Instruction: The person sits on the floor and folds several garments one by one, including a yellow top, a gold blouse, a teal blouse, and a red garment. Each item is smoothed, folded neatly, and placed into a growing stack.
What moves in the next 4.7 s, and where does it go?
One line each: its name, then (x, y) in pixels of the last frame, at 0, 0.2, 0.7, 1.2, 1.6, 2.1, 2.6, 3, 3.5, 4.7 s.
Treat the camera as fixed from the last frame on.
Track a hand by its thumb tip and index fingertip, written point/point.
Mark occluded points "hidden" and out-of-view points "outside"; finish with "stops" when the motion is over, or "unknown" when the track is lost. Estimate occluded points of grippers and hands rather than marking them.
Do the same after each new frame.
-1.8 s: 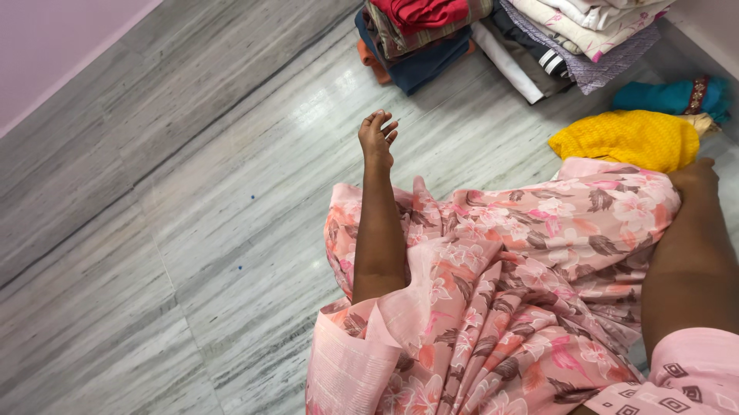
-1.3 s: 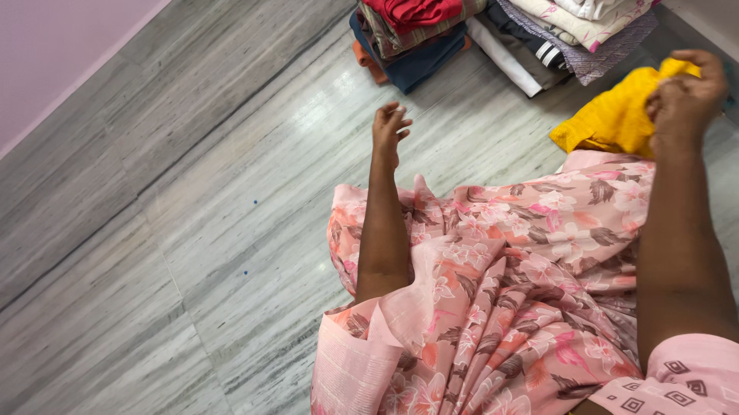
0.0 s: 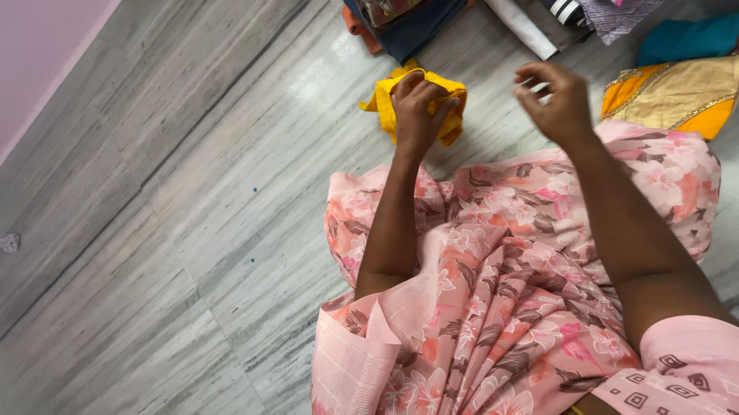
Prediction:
yellow blouse: (423, 104) (459, 106) (492, 112) (509, 95) (466, 103) (440, 64) (453, 120) (452, 115) (478, 127) (484, 139)
left hand: (456, 101)/(444, 95) (477, 111)/(470, 102) (430, 110)/(425, 98) (372, 104)/(375, 91) (355, 94)/(359, 84) (349, 104)/(355, 93) (392, 132)/(386, 131) (434, 150)/(436, 118) (451, 170)/(453, 170) (443, 120)/(441, 111)
right hand: (517, 88)/(518, 74) (486, 110)/(485, 85) (580, 69)/(565, 53) (621, 71)/(603, 53) (568, 57)/(544, 44) (532, 65)/(521, 60) (519, 130)/(521, 119) (496, 147)/(479, 120) (519, 159)/(517, 157) (508, 96)/(498, 81)

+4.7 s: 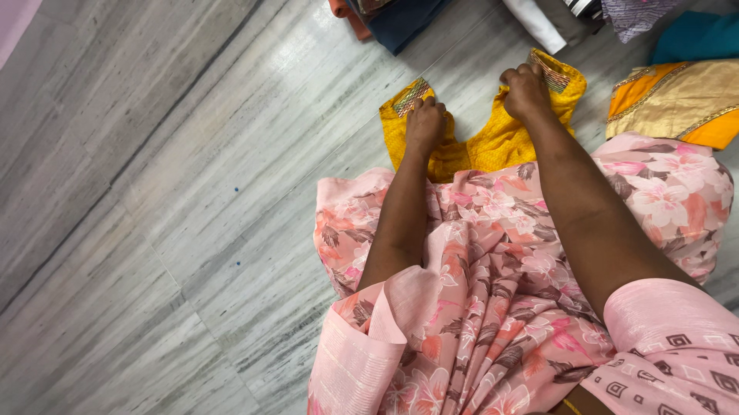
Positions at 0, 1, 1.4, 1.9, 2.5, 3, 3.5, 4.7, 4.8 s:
yellow blouse: (485, 138) (471, 121) (479, 127) (490, 137) (482, 89) (501, 137) (475, 109) (446, 108) (446, 109)
left hand: (445, 120)/(443, 110) (409, 98)/(402, 93) (409, 99)/(405, 93) (401, 115)/(401, 110) (370, 98)/(373, 91) (421, 121)/(410, 119) (463, 104)/(456, 108) (409, 88)/(417, 87) (403, 86)/(411, 85)
right hand: (511, 95)/(502, 79) (517, 93)/(518, 81) (527, 80)/(526, 68) (567, 87)/(572, 74) (617, 69)/(601, 65) (525, 101)/(531, 100) (495, 98)/(502, 95) (477, 134)/(472, 119) (459, 156)/(454, 147)

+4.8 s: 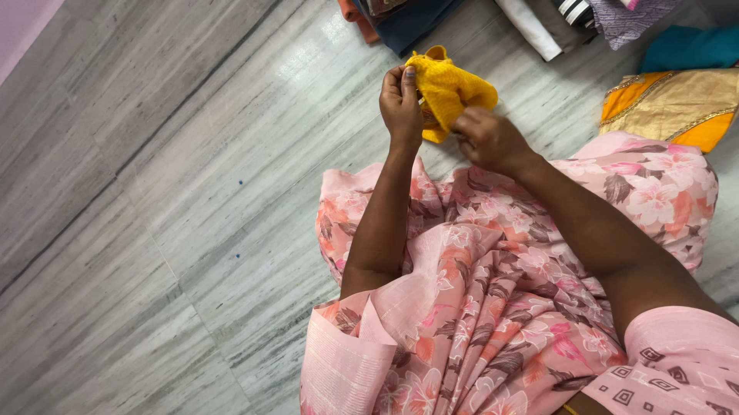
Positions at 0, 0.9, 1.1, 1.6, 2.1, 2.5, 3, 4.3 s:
yellow blouse: (450, 92) (501, 133) (506, 114) (482, 112) (470, 118) (471, 38) (468, 87) (472, 85)
left hand: (408, 68)/(416, 67) (483, 120)/(483, 84) (474, 122)/(473, 70) (432, 95)/(433, 77) (418, 93)/(418, 83) (423, 78)/(421, 48) (451, 135)/(454, 130) (460, 157)/(477, 125)
right hand: (462, 140)/(457, 131) (495, 109)/(494, 86) (517, 85)/(523, 72) (526, 101)/(533, 89) (524, 88)/(525, 80) (525, 50)/(533, 43) (511, 143)/(509, 128) (487, 136)/(493, 134)

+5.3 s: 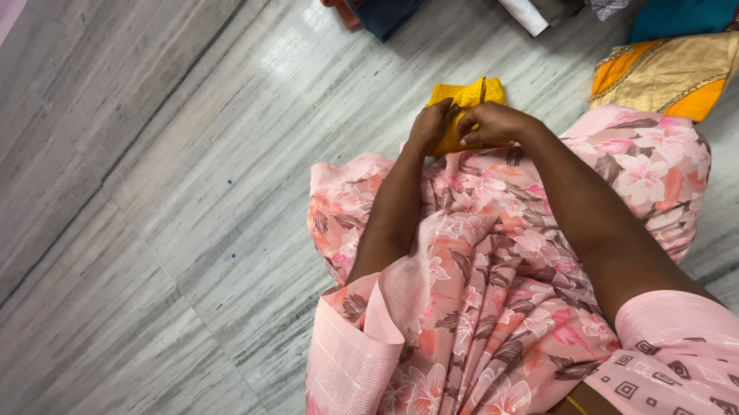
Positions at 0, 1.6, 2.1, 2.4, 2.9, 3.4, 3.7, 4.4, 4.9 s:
yellow blouse: (465, 110) (474, 77) (443, 33) (423, 4) outside hidden hidden hidden hidden
gold and orange blouse: (665, 75) (665, 75) (665, 75) (665, 75) (665, 75) (665, 75) (666, 79) (575, 89) (495, 77)
left hand: (456, 108)/(452, 103) (341, 63)/(339, 56) (333, 57)/(329, 49) (333, 54)/(329, 46) (347, 64)/(340, 63) (365, 75)/(354, 74) (361, 79)/(352, 79) (426, 88)/(416, 69) (449, 87)/(421, 54)
right hand: (465, 142)/(460, 134) (484, 71)/(491, 42) unknown

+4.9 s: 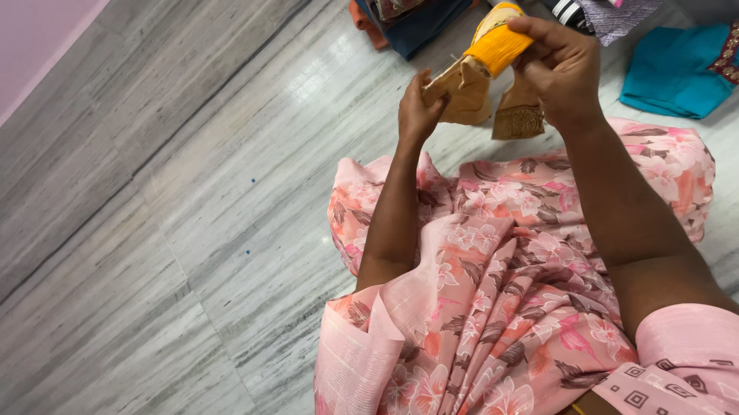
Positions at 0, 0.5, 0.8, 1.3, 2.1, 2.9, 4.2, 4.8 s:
gold and orange blouse: (491, 71) (547, 59) (491, 87) (464, 101) (480, 93) (480, 83) (476, 88) (483, 84)
left hand: (454, 97)/(429, 66) (412, 91)/(409, 87) (393, 84)/(385, 82) (433, 124)/(425, 116) (445, 133)/(438, 117) (436, 104)/(429, 99) (452, 133)/(440, 121) (462, 105)/(451, 101)
right hand: (518, 53)/(514, 23) outside/(643, 8) (588, 29)/(585, 36) (492, 122)/(493, 106) (482, 123)/(476, 112) (493, 103)/(494, 96) (473, 132)/(472, 118) (464, 172)/(444, 161)

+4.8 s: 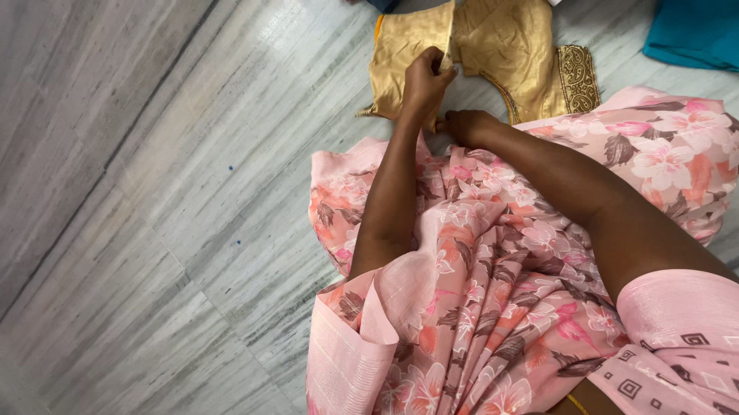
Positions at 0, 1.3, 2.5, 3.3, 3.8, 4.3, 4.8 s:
left hand: (453, 71)/(440, 66) (438, 54)/(434, 44) (456, 69)/(456, 58) (461, 73)/(461, 60) (458, 82)/(457, 73) (455, 86)/(455, 81) (440, 67)/(435, 66)
right hand: (459, 145)/(437, 133) (487, 55)/(476, 47) (473, 65)/(469, 56) (471, 69)/(474, 60) (472, 69)/(472, 60) (478, 63)/(476, 60) (506, 44)/(499, 41)

